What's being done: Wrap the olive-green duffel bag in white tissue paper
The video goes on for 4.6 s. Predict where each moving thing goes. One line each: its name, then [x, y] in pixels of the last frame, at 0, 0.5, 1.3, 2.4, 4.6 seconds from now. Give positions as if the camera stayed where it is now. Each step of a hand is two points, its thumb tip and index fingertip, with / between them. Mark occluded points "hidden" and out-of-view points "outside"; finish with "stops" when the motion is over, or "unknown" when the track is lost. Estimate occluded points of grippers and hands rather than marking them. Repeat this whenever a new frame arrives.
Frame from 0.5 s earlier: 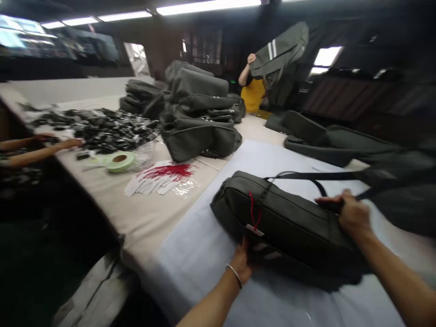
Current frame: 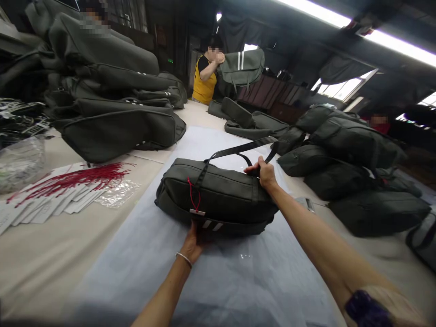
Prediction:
olive-green duffel bag: [217, 197] [218, 204] [216, 211] [253, 208] [196, 209]
left hand: [194, 217]/[203, 216] [198, 226]/[196, 234] [83, 324]/[87, 320] [216, 241]/[227, 231] [243, 240]/[250, 231]
right hand: [260, 155]/[255, 167] [247, 159]/[245, 165] [246, 167]/[243, 175] [251, 172]/[243, 168] [223, 188]/[223, 175]

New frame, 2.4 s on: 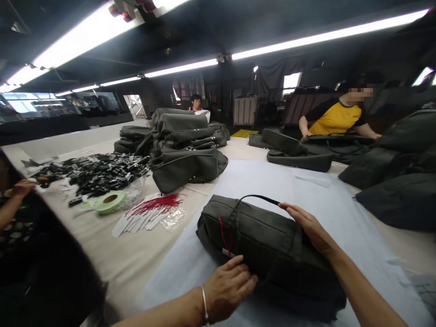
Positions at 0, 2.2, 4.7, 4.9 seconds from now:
olive-green duffel bag: [269, 254] [238, 242] stops
white tissue paper sheet: [276, 241] [276, 241] [298, 203] [290, 210]
left hand: [247, 293]/[260, 284] [258, 292]/[273, 286] [252, 170]/[259, 172] [250, 172]/[248, 176]
right hand: [289, 211]/[281, 205] [256, 227]/[256, 211] unknown

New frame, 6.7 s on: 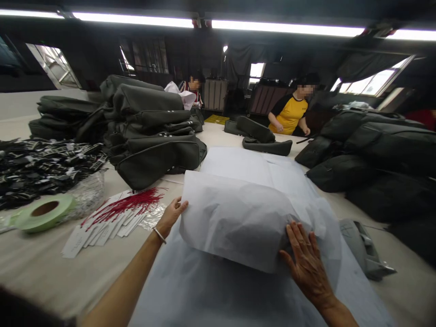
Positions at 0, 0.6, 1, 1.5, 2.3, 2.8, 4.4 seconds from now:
white tissue paper sheet: [242, 223] [239, 223] [250, 224] [246, 220] [244, 237] [248, 266] [262, 288]
left hand: [187, 199]/[185, 197] [176, 213]/[172, 213] [266, 231]/[280, 214] [261, 248]/[282, 233] [185, 320]/[183, 317] outside outside
right hand: [282, 251]/[288, 228] [281, 246]/[288, 227] [279, 245]/[287, 226] [296, 265]/[306, 246] outside outside outside

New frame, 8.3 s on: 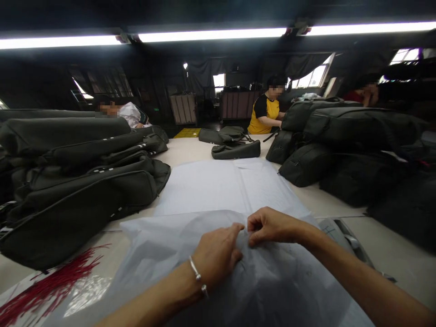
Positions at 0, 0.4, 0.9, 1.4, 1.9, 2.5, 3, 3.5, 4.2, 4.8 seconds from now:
white tissue paper sheet: [218, 268] [214, 267] [214, 265] [210, 270] [205, 275] [245, 278] [237, 300] [239, 284] [228, 287] [219, 281]
piece of clear tape: hidden hidden hidden hidden hidden hidden [396, 294] [329, 268] [246, 236] [250, 235]
left hand: [236, 254]/[244, 230] [293, 325]/[270, 268] [283, 325]/[268, 264] [276, 318]/[272, 265] [265, 296]/[273, 266] [290, 296]/[269, 256] [285, 291]/[275, 257] [303, 304]/[273, 256] [306, 306]/[272, 257] [294, 289]/[271, 258]
right hand: [252, 247]/[254, 241] [251, 246]/[254, 238] [269, 244]/[263, 233] [284, 225]/[278, 214] [403, 276]/[379, 251] [380, 259]/[375, 265] [410, 295]/[417, 310] unknown

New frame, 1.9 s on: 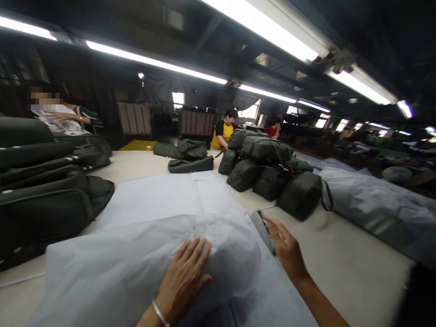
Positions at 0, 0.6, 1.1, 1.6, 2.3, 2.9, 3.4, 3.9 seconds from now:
white tissue paper sheet: [157, 272] [191, 260] [184, 277] [187, 270] [178, 276] [170, 277] outside outside
piece of clear tape: hidden hidden [282, 248] [250, 242] [195, 232] [200, 233] hidden hidden
left hand: [207, 273]/[212, 246] [222, 263]/[211, 241] [220, 263]/[214, 241] [231, 268]/[214, 241] [232, 268]/[213, 241] [226, 260]/[212, 243] outside outside
right hand: [270, 227]/[265, 219] [275, 229]/[275, 235] [286, 245]/[290, 254] unknown

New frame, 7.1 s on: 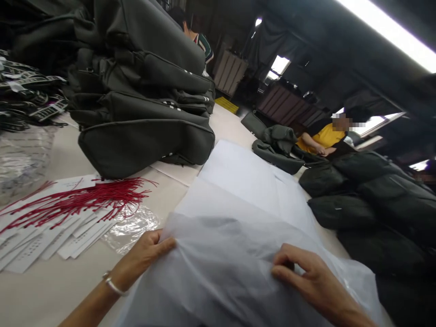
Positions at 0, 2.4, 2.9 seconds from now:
white tissue paper sheet: [242, 277] hidden [322, 314]
right hand: [274, 267]/[279, 275] outside unknown

